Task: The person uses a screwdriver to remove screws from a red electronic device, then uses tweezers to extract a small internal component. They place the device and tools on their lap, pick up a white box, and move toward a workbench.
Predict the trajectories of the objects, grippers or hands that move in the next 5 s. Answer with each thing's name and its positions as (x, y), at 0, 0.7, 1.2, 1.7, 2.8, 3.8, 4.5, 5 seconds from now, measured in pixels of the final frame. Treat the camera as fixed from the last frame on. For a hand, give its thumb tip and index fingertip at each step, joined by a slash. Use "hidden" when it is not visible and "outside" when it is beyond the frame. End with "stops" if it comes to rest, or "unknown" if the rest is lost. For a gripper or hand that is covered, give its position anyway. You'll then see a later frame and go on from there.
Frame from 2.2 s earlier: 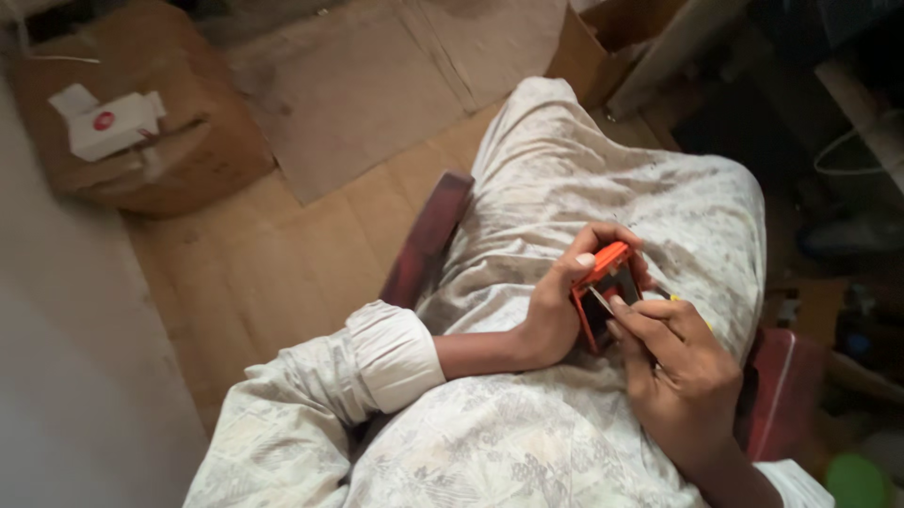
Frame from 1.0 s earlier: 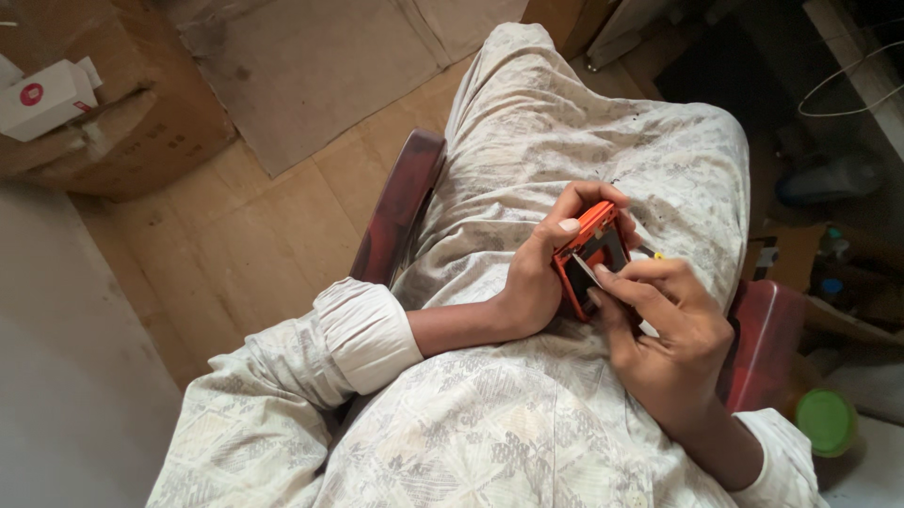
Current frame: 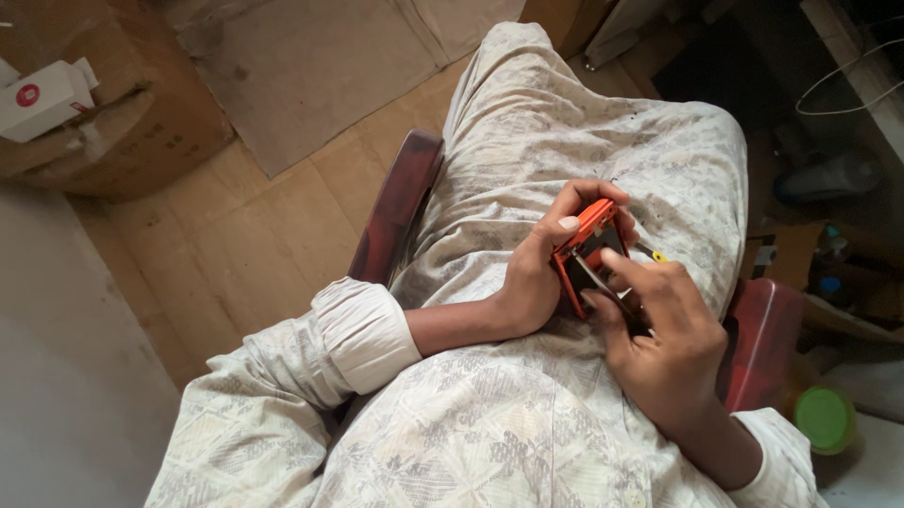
thin metal screwdriver: (602, 285) (600, 276) (600, 276) (600, 276) (606, 273) (599, 262) (606, 269) (610, 262)
left hand: (572, 222)/(616, 204) (575, 219)/(617, 203) (577, 218)/(619, 203) (579, 216)/(619, 197) (581, 214)/(619, 198) (580, 204)/(614, 191) (586, 204)/(627, 196) (590, 202)/(636, 204)
right hand: (591, 294)/(608, 264) (602, 287)/(611, 270) (600, 288)/(610, 274) (603, 290)/(611, 270) (606, 287)/(614, 263) (603, 279)/(607, 261) (603, 285)/(615, 261) (619, 285)/(616, 251)

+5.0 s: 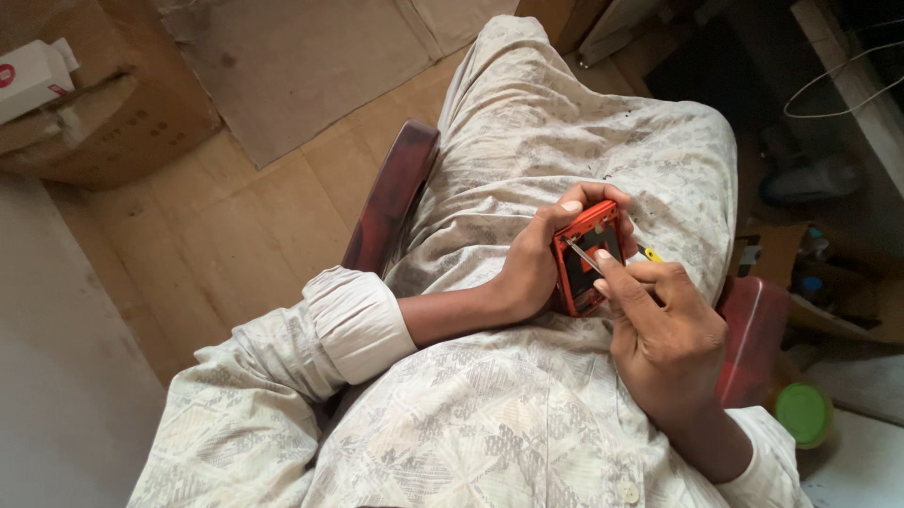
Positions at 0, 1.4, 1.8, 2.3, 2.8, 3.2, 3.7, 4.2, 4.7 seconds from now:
red electronic device: (589, 257) (589, 281) stops
thin metal screwdriver: (596, 267) (619, 260) stops
left hand: (575, 204)/(623, 205) (595, 205)/(646, 249) stops
right hand: (606, 290)/(602, 255) (626, 269)/(627, 241) (629, 271)/(633, 254) (626, 269)/(631, 252) (625, 265)/(631, 245) (622, 263)/(631, 247) (624, 267)/(627, 233) (618, 268)/(635, 245) (614, 263)/(636, 245)

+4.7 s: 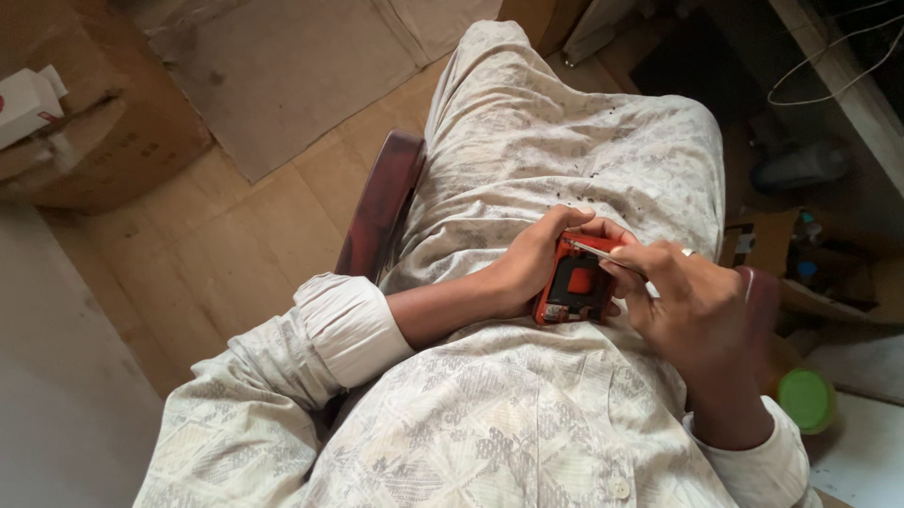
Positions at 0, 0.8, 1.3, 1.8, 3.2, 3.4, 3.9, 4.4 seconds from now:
thin metal screwdriver: (606, 255) (606, 255) (634, 249) (619, 260) (606, 258) (605, 257) (610, 257) (603, 260)
left hand: (582, 209)/(631, 249) (585, 202)/(632, 246) (582, 207)/(634, 237) (573, 208)/(640, 242) (564, 207)/(623, 230) stops
right hand: (601, 265)/(622, 247) (608, 271)/(621, 251) (639, 257)/(643, 239) (632, 273)/(634, 256) (610, 272)/(611, 246) (609, 272)/(610, 249) (614, 274)/(621, 245) (604, 275)/(612, 265)

